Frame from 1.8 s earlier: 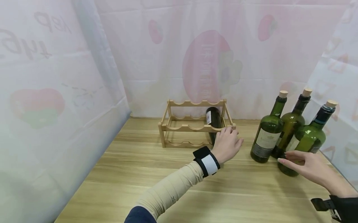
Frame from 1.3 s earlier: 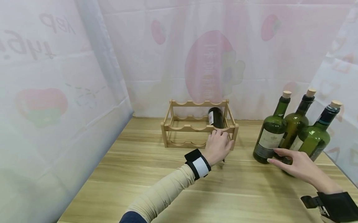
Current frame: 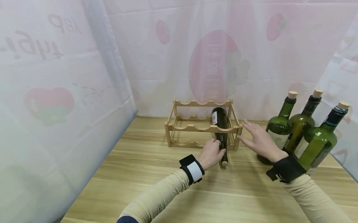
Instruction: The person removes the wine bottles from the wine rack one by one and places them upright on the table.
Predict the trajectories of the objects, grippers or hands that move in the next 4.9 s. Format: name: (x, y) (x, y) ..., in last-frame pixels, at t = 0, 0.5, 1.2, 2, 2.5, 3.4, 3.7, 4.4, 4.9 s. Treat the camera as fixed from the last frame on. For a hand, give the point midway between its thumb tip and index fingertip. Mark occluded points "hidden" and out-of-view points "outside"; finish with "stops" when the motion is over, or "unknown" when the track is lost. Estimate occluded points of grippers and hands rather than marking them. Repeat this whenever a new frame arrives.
slender dark wine bottle with cork: (222, 126) (222, 126) (222, 127) (222, 127) (223, 128) (224, 135) (224, 136) (223, 139) (223, 140)
left hand: (217, 147) (218, 151) (219, 149) (224, 150) (225, 151) (225, 157) (225, 159) (224, 163) (224, 165)
right hand: (235, 130) (229, 125) (229, 124) (229, 124) (229, 124) (229, 124) (229, 124) (227, 140) (215, 143)

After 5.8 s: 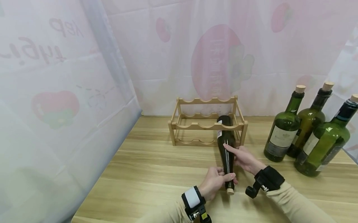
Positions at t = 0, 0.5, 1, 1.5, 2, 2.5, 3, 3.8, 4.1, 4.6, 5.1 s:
slender dark wine bottle with cork: (227, 145) (228, 149) (231, 154) (233, 157) (232, 158) (232, 157) (233, 159) (234, 163) (232, 162) (231, 161) (228, 161)
left hand: (229, 172) (234, 180) (239, 186) (243, 189) (243, 191) (242, 189) (242, 194) (240, 193) (238, 192) (233, 190) (229, 188)
right hand: (219, 148) (220, 152) (224, 156) (226, 159) (226, 161) (226, 160) (226, 161) (227, 162) (225, 161) (223, 164) (227, 163)

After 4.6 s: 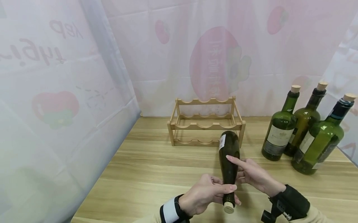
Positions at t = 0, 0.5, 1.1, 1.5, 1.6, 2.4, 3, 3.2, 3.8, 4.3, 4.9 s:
slender dark wine bottle with cork: (229, 160) (226, 160) (227, 163) (229, 162) (230, 160) (229, 159) (230, 156) (232, 155) (236, 153) (239, 152) (241, 153)
left hand: (231, 188) (227, 185) (227, 188) (226, 188) (225, 186) (219, 171) (220, 163) (221, 160) (223, 153) (227, 151) (229, 151)
right hand: (222, 163) (225, 161) (224, 158) (223, 158) (224, 157) (224, 157) (225, 155) (225, 154) (229, 153) (232, 153) (233, 154)

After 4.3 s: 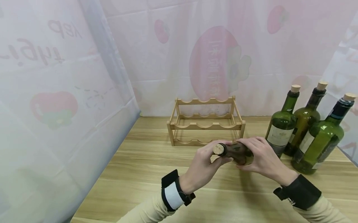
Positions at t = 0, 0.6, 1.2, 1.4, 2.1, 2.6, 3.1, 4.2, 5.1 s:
slender dark wine bottle with cork: (239, 152) (241, 153) (244, 154) (245, 154) (248, 155) (251, 156) (252, 156) (255, 155) (259, 154)
right hand: (231, 153) (232, 154) (235, 155) (236, 155) (239, 156) (241, 157) (243, 157) (246, 156) (249, 156)

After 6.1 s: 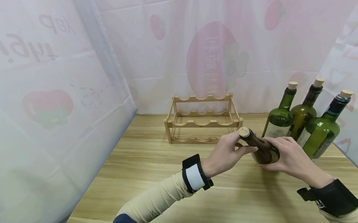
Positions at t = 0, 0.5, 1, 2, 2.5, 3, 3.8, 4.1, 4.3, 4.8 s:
slender dark wine bottle with cork: (264, 151) (267, 151) (269, 150) (273, 148) (274, 147) (275, 146) (278, 145) (279, 143) (279, 142) (283, 141)
left hand: (251, 143) (253, 140) (255, 141) (261, 137) (264, 135) (266, 132) (271, 127) (273, 126) (276, 125) (283, 120)
right hand: (254, 153) (259, 153) (262, 153) (266, 152) (267, 151) (268, 150) (270, 148) (271, 147) (273, 146) (274, 145)

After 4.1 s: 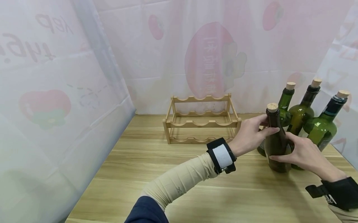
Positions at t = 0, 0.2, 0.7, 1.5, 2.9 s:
slender dark wine bottle with cork: (277, 143) (278, 142) (281, 141) (286, 138) (286, 138)
left hand: (272, 126) (274, 125) (282, 120) (291, 115) (297, 110)
right hand: (270, 147) (271, 146) (272, 145) (278, 141) (277, 140)

